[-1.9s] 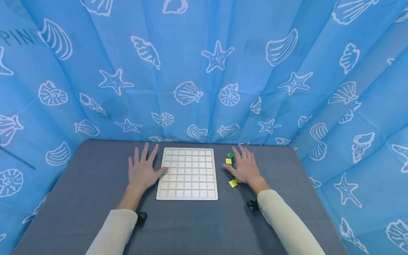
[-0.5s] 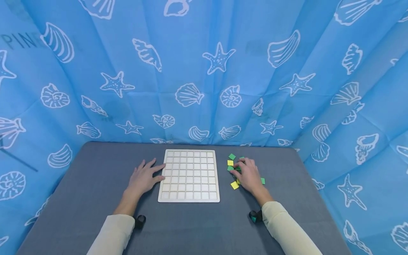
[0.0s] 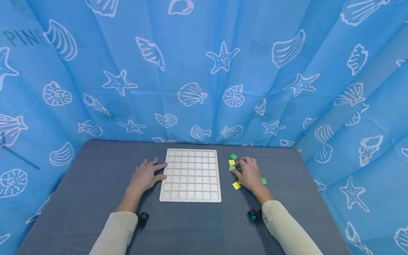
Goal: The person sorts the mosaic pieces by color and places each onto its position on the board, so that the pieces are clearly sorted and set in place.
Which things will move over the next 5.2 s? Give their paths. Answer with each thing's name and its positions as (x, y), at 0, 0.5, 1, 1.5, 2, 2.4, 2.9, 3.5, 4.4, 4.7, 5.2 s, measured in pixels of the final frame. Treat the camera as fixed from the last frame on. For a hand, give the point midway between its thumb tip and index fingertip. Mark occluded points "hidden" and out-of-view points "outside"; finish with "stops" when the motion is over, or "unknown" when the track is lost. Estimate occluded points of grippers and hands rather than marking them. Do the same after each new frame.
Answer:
green square mosaic tile: (232, 168) (232, 167) (231, 165) (228, 161) (221, 161) (216, 160) (210, 160) (202, 159) (190, 157) (186, 157) (179, 157)
right hand: (238, 169) (238, 170) (236, 166) (234, 160) (227, 159) (222, 158) (216, 158) (208, 156) (196, 155) (192, 155) (184, 156)

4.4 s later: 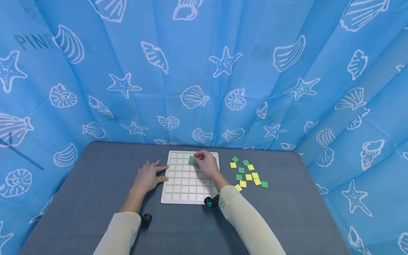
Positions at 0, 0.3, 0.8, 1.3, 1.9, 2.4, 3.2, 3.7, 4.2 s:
green square mosaic tile: (192, 159) (188, 159) (181, 159) (176, 160) stops
right hand: (198, 157) (194, 157) (186, 158) (181, 159) (178, 159) (177, 161) (179, 156) (181, 157) unknown

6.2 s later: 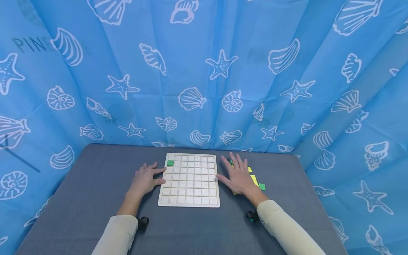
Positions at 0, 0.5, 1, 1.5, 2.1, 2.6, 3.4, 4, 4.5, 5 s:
green square mosaic tile: (239, 172) (239, 172) (239, 172) (239, 172) (239, 172) (239, 172) (237, 165) (228, 162) (221, 161) (213, 158)
right hand: (224, 166) (235, 165) (240, 167) (243, 169) (243, 172) (244, 172) (241, 164) (233, 160) (226, 158) (218, 156)

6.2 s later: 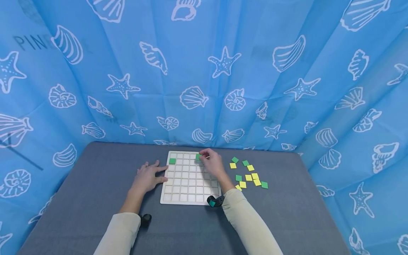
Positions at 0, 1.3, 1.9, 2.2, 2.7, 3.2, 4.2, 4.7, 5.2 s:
green square mosaic tile: (198, 157) (180, 161) stops
right hand: (203, 155) (185, 159) (183, 160) (184, 161) (184, 160) (183, 159) (193, 162) unknown

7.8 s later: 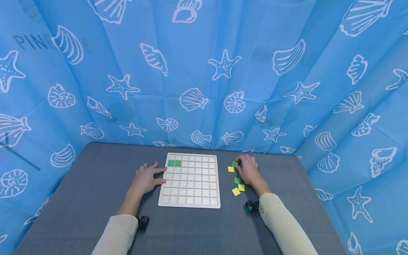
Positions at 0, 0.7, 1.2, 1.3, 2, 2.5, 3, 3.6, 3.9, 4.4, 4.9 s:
green square mosaic tile: (235, 164) (232, 164) (229, 162) (227, 162) (220, 162) (212, 162) (204, 161) (196, 162) (193, 162) (187, 163) (183, 164)
right hand: (239, 164) (237, 163) (233, 160) (232, 160) (225, 159) (217, 159) (209, 158) (201, 159) (199, 160) (192, 161) (189, 161)

